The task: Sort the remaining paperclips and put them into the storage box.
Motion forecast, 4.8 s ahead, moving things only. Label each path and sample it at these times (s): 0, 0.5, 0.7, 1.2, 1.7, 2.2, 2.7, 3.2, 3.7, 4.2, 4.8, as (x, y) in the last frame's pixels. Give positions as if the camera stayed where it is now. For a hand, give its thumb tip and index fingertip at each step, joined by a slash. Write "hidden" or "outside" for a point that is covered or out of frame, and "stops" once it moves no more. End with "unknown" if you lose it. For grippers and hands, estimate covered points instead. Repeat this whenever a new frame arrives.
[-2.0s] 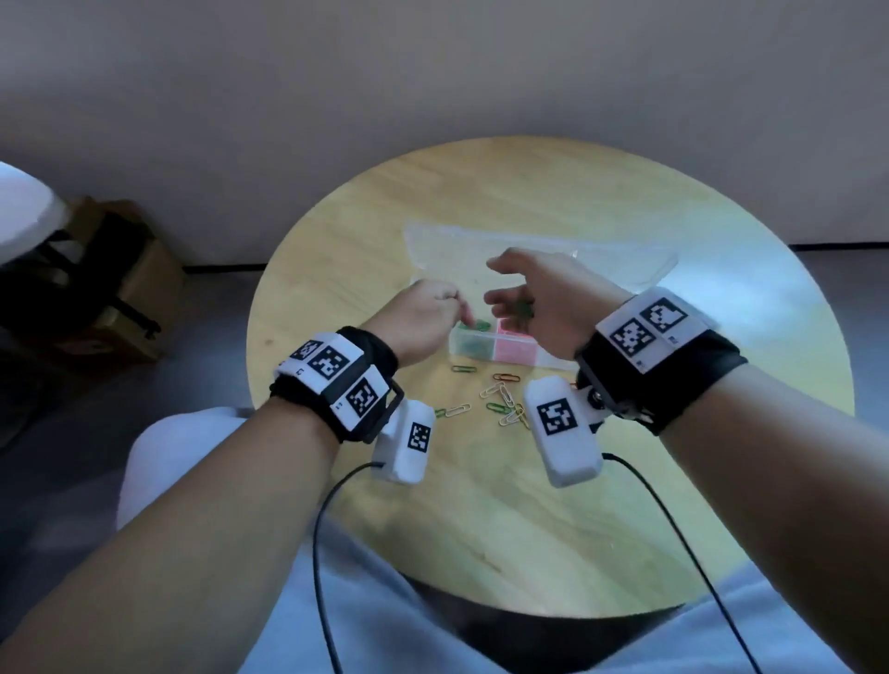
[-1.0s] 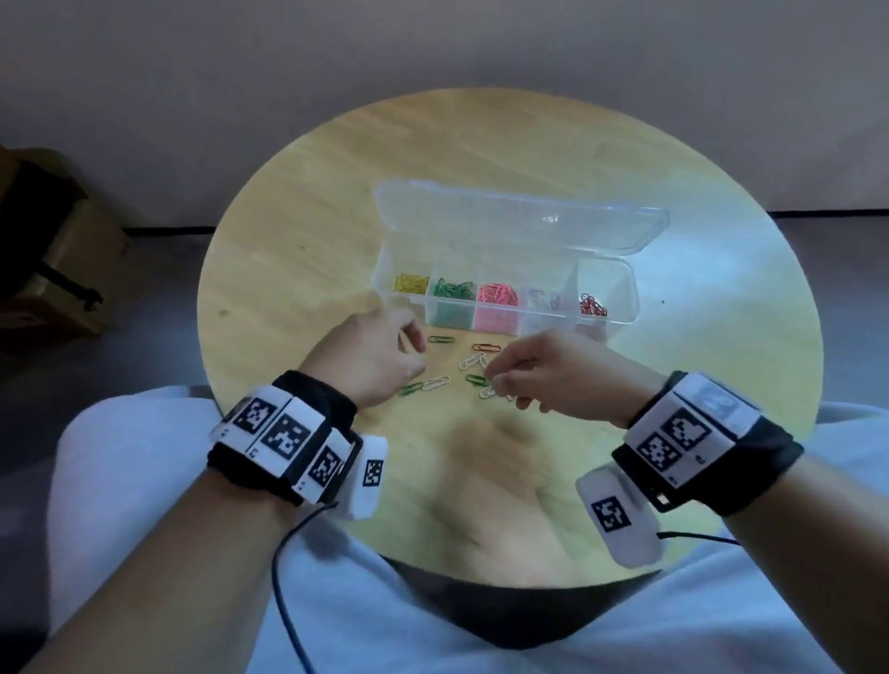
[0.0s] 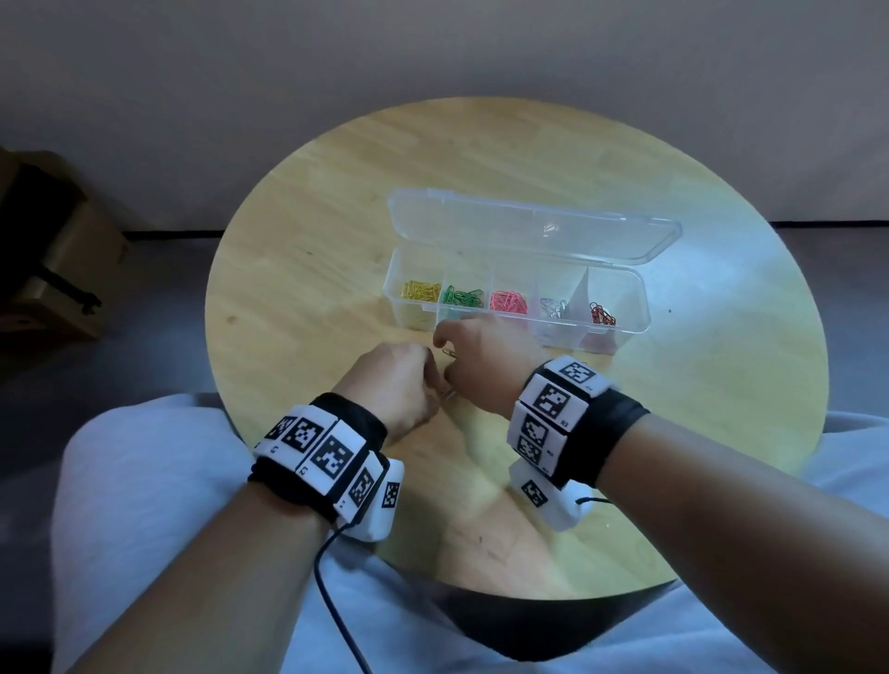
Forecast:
red paperclip: hidden (566, 369) (566, 369) (566, 369) (566, 369) (566, 369) (566, 369) (566, 369) (566, 369) (562, 368) (536, 377)
red paperclip: hidden hidden hidden hidden (577, 376) (577, 376) (577, 376) (577, 376) (571, 374) (557, 422) (557, 422)
left hand: (425, 396)/(439, 387) (458, 363)/(444, 388) (477, 388)/(496, 378) (474, 406)/(460, 413) (455, 328)/(440, 364) (439, 260)/(458, 284) (482, 257)/(493, 256) (449, 395)/(458, 379) (436, 401)/(458, 395) (449, 400)/(467, 395) (452, 418)/(466, 407)
right hand: (453, 358)/(439, 347) (585, 389)/(570, 382) (571, 364)/(558, 372) (561, 388)/(558, 399) (511, 317)/(486, 310) (510, 281)/(493, 249) (630, 371)/(595, 361) (607, 362)/(572, 354) (584, 367)/(579, 376) (568, 389)/(580, 395) (579, 394)/(591, 407)

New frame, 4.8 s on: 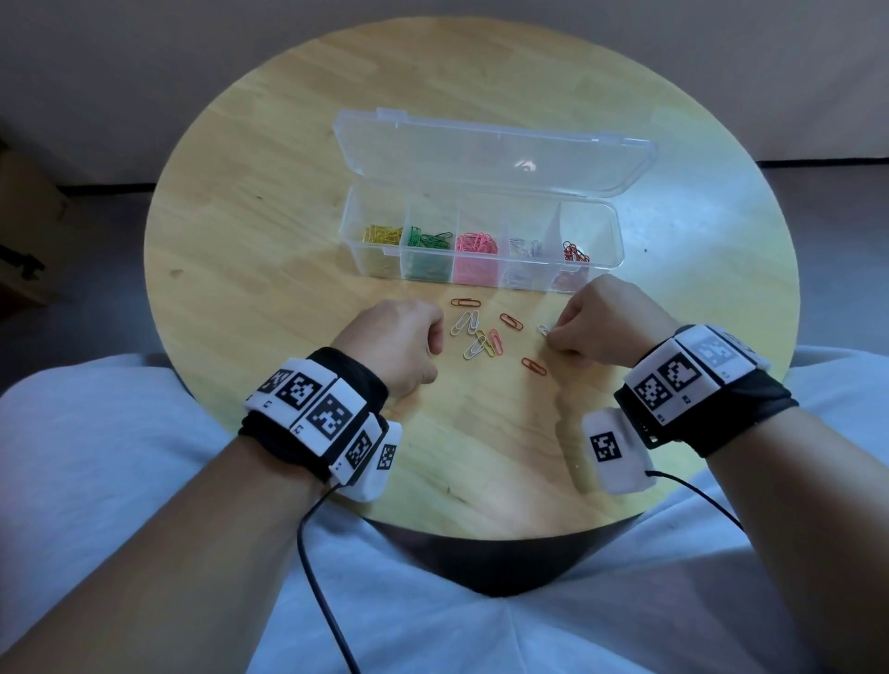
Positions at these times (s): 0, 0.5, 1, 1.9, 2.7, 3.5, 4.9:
white paperclip: (545, 331) (555, 332) (568, 333) hidden hidden hidden hidden
left hand: (423, 367)/(437, 355) (442, 343)/(474, 326) (452, 336)/(467, 318) (438, 354)/(431, 355) (453, 282)/(417, 319) (507, 225)/(484, 257) (415, 293)/(428, 228)
right hand: (553, 337)/(566, 350) (555, 352)/(569, 364) (565, 328)/(589, 334) (463, 354)/(465, 343) (471, 334)/(494, 348) (511, 155)/(522, 190) (483, 311)/(481, 317)

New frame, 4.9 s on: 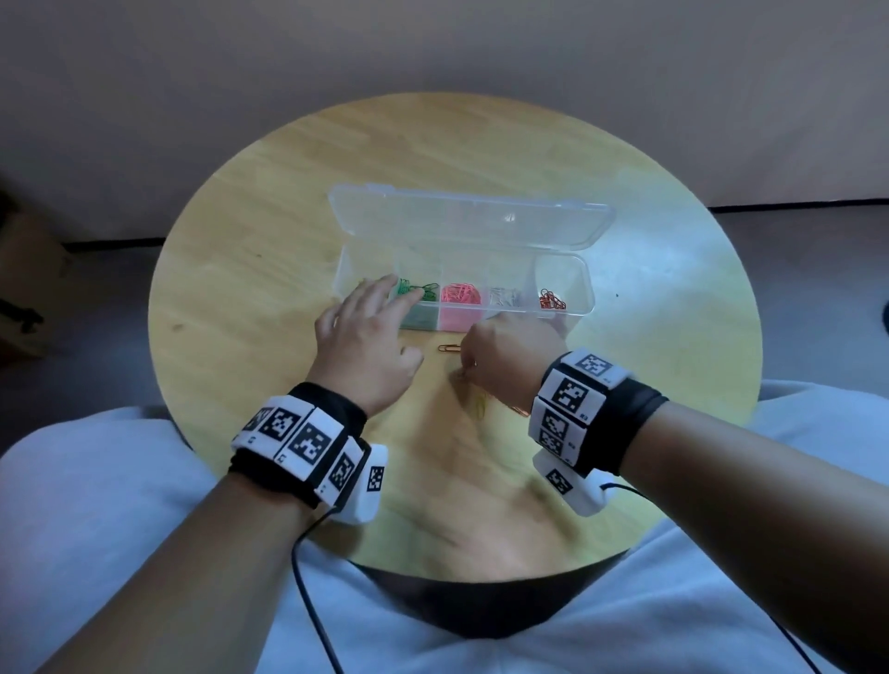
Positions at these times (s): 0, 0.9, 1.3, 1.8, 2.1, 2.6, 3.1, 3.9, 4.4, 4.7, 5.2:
red paperclip: (450, 347) (450, 347) (450, 347) (465, 348) hidden hidden hidden hidden (534, 303) (560, 281) hidden
left hand: (408, 343)/(419, 282) (404, 342)/(416, 283) (403, 343)/(418, 287) (452, 356)/(479, 349) (452, 353)/(468, 352) (454, 390)/(458, 378) (455, 394)/(460, 397) (488, 364)/(486, 362) (524, 297)/(541, 297) (554, 274)/(567, 272) (509, 347)/(518, 347)
right hand: (473, 358)/(471, 364) (571, 255)/(572, 250) (535, 265)/(536, 282) (508, 367)/(487, 366) (525, 361)/(519, 370) (522, 411)/(522, 397) (506, 413)/(539, 412) (591, 314)/(607, 296) (562, 233)/(562, 242) (616, 264)/(606, 266) (530, 393)/(528, 388)

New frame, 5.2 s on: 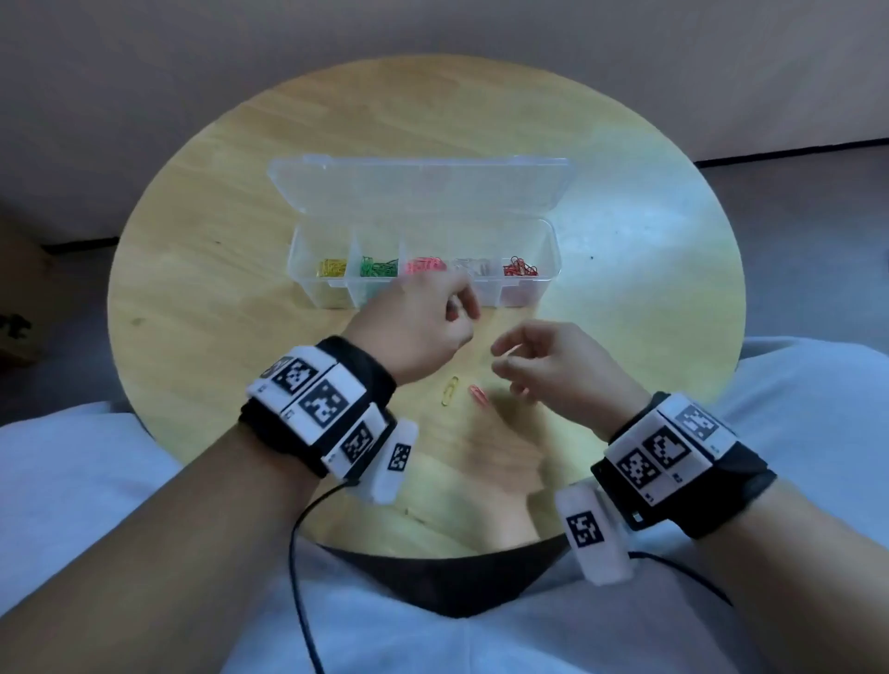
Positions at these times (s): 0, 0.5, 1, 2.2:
pink paperclip: (478, 396) hidden hidden (467, 379)
left hand: (467, 319)/(476, 318) (458, 384)/(458, 367) (446, 402)/(445, 390) (441, 395)/(436, 384)
right hand: (494, 365)/(492, 360) (471, 400)/(466, 365) (472, 397)/(466, 378) (477, 387)/(466, 385)

